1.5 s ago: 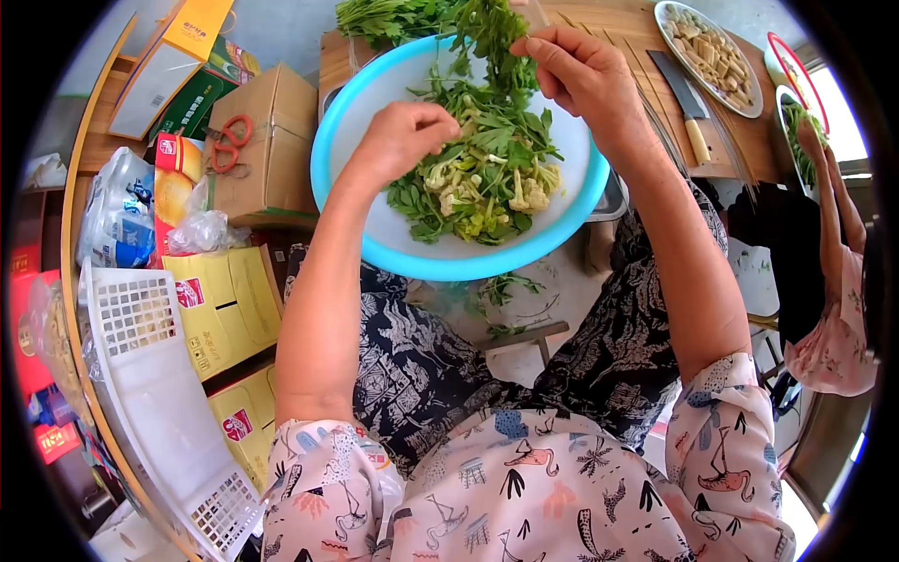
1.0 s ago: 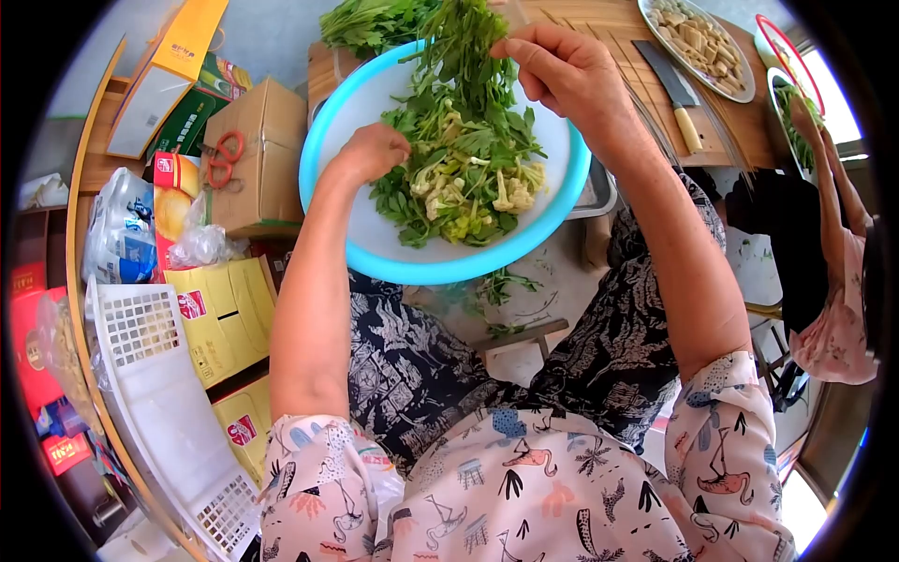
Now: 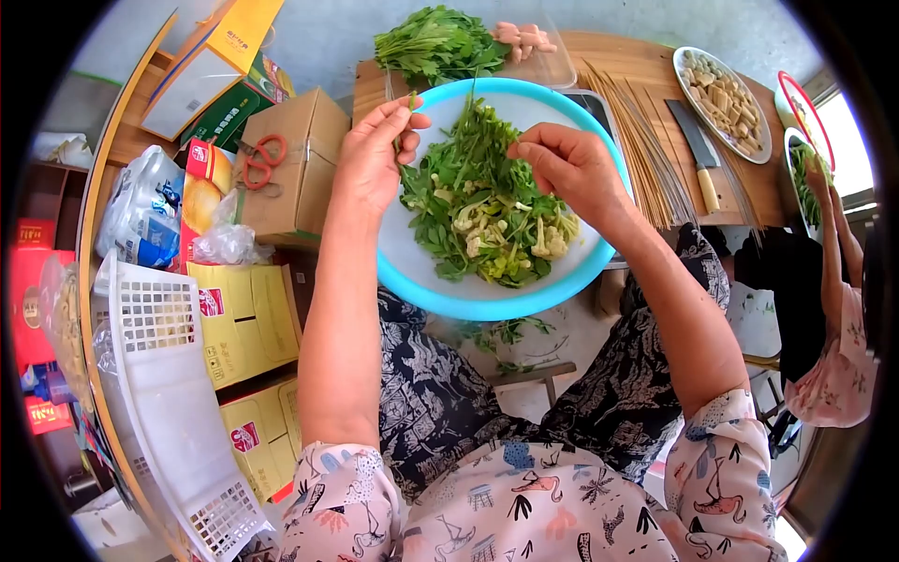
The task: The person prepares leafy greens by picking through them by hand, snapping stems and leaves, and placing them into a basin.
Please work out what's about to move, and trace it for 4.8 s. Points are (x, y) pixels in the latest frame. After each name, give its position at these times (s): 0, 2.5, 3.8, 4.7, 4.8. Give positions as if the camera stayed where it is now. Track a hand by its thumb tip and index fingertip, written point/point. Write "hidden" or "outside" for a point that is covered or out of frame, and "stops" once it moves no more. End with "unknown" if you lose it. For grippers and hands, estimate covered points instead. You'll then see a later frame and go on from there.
skewer of leafy greens: (485, 145) hidden (537, 121) (553, 112) (555, 111)
left hand: (403, 107)/(416, 104) (420, 112)/(427, 106) (523, 226)/(527, 218) (492, 178)/(496, 171) (493, 172)/(496, 166)

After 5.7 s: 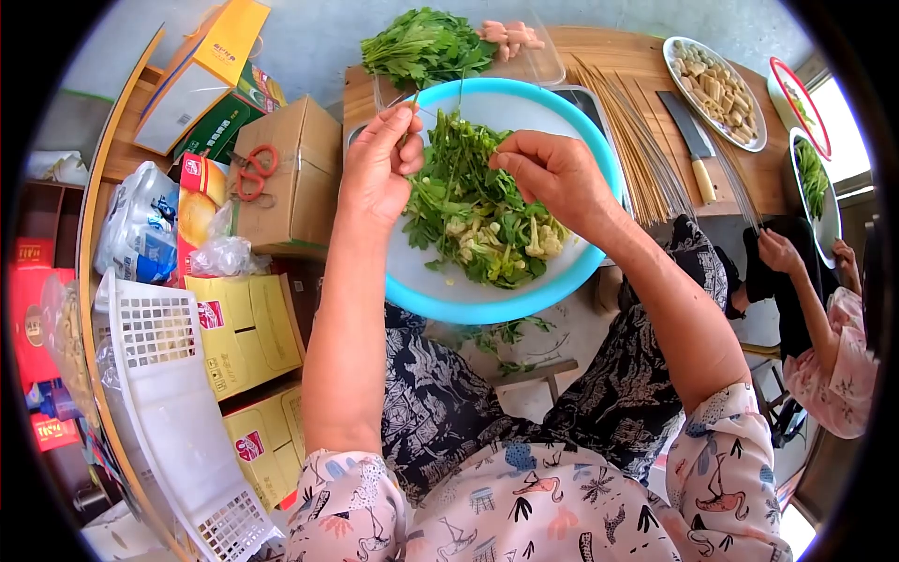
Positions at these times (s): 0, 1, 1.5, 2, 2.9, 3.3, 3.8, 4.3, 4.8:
skewer of leafy greens: (461, 155) (456, 156) (456, 156) (458, 157) (460, 161) (451, 171) (449, 182) stops

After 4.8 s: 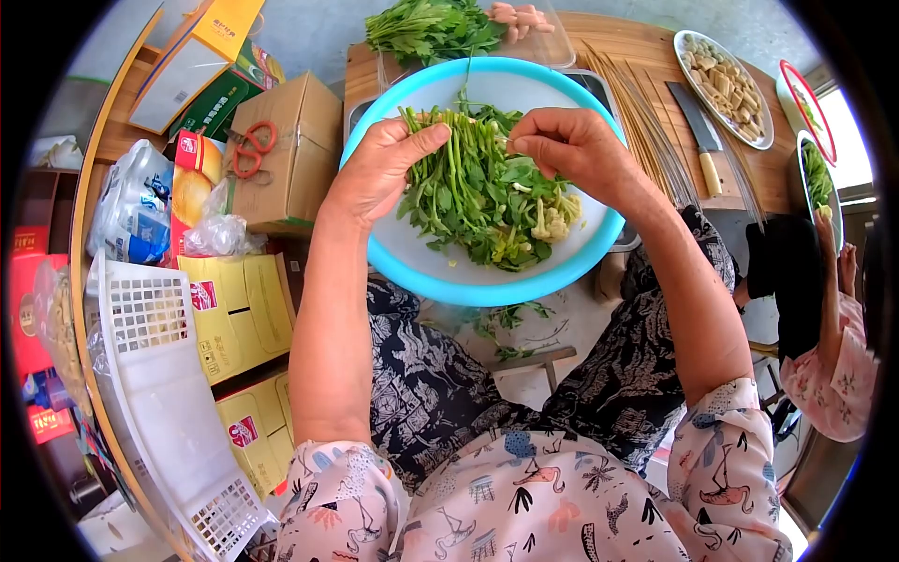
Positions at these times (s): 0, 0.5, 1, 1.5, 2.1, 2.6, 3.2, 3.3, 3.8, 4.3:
skewer of leafy greens: (454, 157) (455, 162) (457, 160) (456, 161) (460, 160) (463, 156) (472, 154) (473, 153) (475, 151) (478, 142)
left hand: (441, 128)/(452, 116) (478, 144)/(471, 117) (476, 144)/(469, 123) (482, 143)/(476, 127) (467, 138)/(464, 114) (445, 118)/(456, 111) (444, 118)/(455, 112) (458, 121)/(465, 114) (466, 121)/(471, 110) (472, 125)/(477, 105)
right hand: (517, 144)/(517, 152) (515, 146)/(512, 154) (516, 146)/(516, 154) (514, 145)/(504, 140) (518, 146)/(513, 146) (521, 139)/(516, 141) (529, 139)/(533, 146) (530, 139)/(535, 147) (534, 138)/(540, 148) (536, 130)/(542, 141)

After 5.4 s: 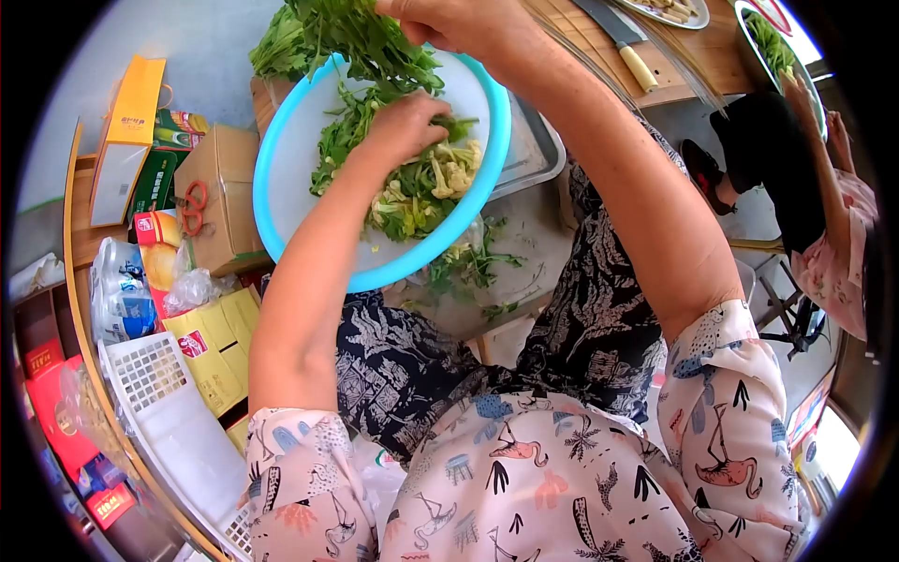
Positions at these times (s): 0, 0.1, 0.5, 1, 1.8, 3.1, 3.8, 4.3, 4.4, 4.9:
skewer of leafy greens: (372, 35) (379, 39) (383, 54) (385, 70) (325, 104) (357, 27) (377, 11) (393, 34) (396, 33) (374, 37)
left hand: (446, 135)/(443, 114) (428, 121)/(420, 111) (346, 140)/(347, 145) (301, 122)/(319, 115) (256, 117)/(272, 108) (347, 94)/(333, 88) (359, 92)/(359, 104) (332, 162)/(330, 153) (337, 159)/(338, 151) (373, 127)/(375, 127)
right hand: outside/(394, 11) outside/(400, 9) outside/(396, 15) (388, 3)/(397, 15) (364, 76)/(373, 85) (397, 1)/(402, 13) outside outside outside outside/(406, 1)

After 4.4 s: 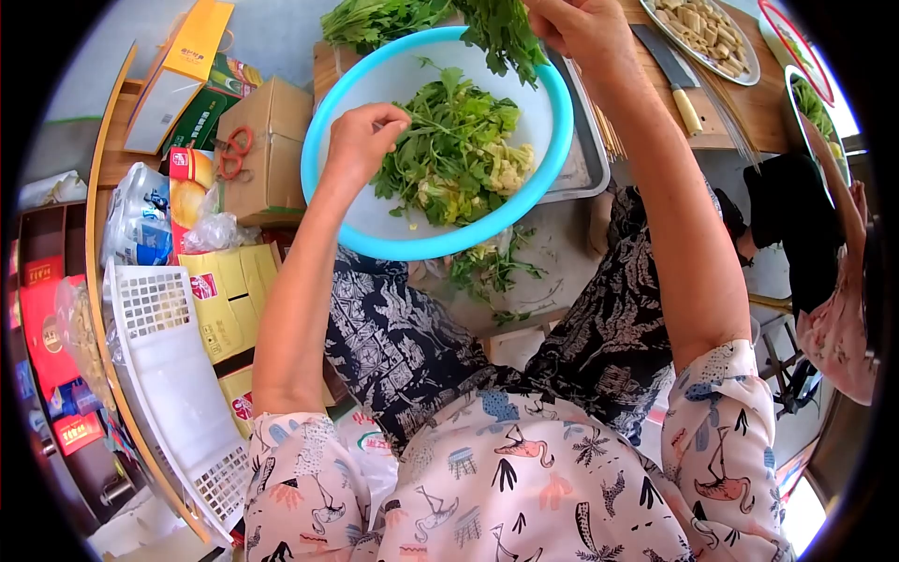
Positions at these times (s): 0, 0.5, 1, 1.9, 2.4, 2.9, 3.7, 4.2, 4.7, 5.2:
skewer of leafy greens: (500, 28) (478, 26) (400, 85) (388, 95) (390, 95) (389, 95) (390, 98) (385, 101) (383, 103) (409, 33)
leafy green sprig: hidden hidden (335, 100) (331, 101) (331, 102) (331, 102) (325, 112) (331, 120) (336, 117) hidden
left hand: (402, 132)/(403, 125) (447, 109)/(448, 110) (324, 62)/(335, 58) (315, 65)/(327, 57) unknown
right hand: outside outside/(514, 2) (457, 69)/(458, 73) (435, 84)/(437, 87) (436, 83)/(438, 86) (435, 84)/(438, 88) (438, 87)/(440, 90) (436, 88)/(438, 91) (429, 87)/(432, 91) (469, 15)/(458, 22)

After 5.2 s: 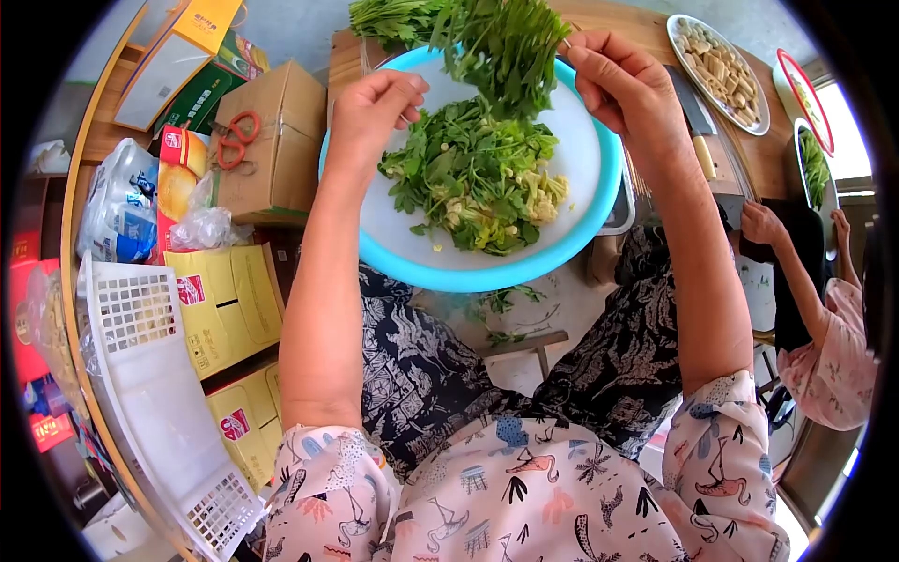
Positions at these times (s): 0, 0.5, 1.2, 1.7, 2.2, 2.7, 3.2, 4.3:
skewer of leafy greens: (506, 48) (535, 59) (547, 57) (556, 56) (532, 47) (470, 92) (449, 119) (445, 118)
leafy green sprig: hidden hidden hidden (478, 153) (417, 107) (364, 104) (369, 99) (372, 99)
left hand: (415, 82)/(424, 90) (502, 150)/(505, 135) (507, 157)/(499, 155) (484, 140)/(482, 132) (423, 96)/(438, 81) (357, 63)/(371, 61) stops
right hand: (579, 50)/(560, 52) (604, 50)/(592, 57) unknown

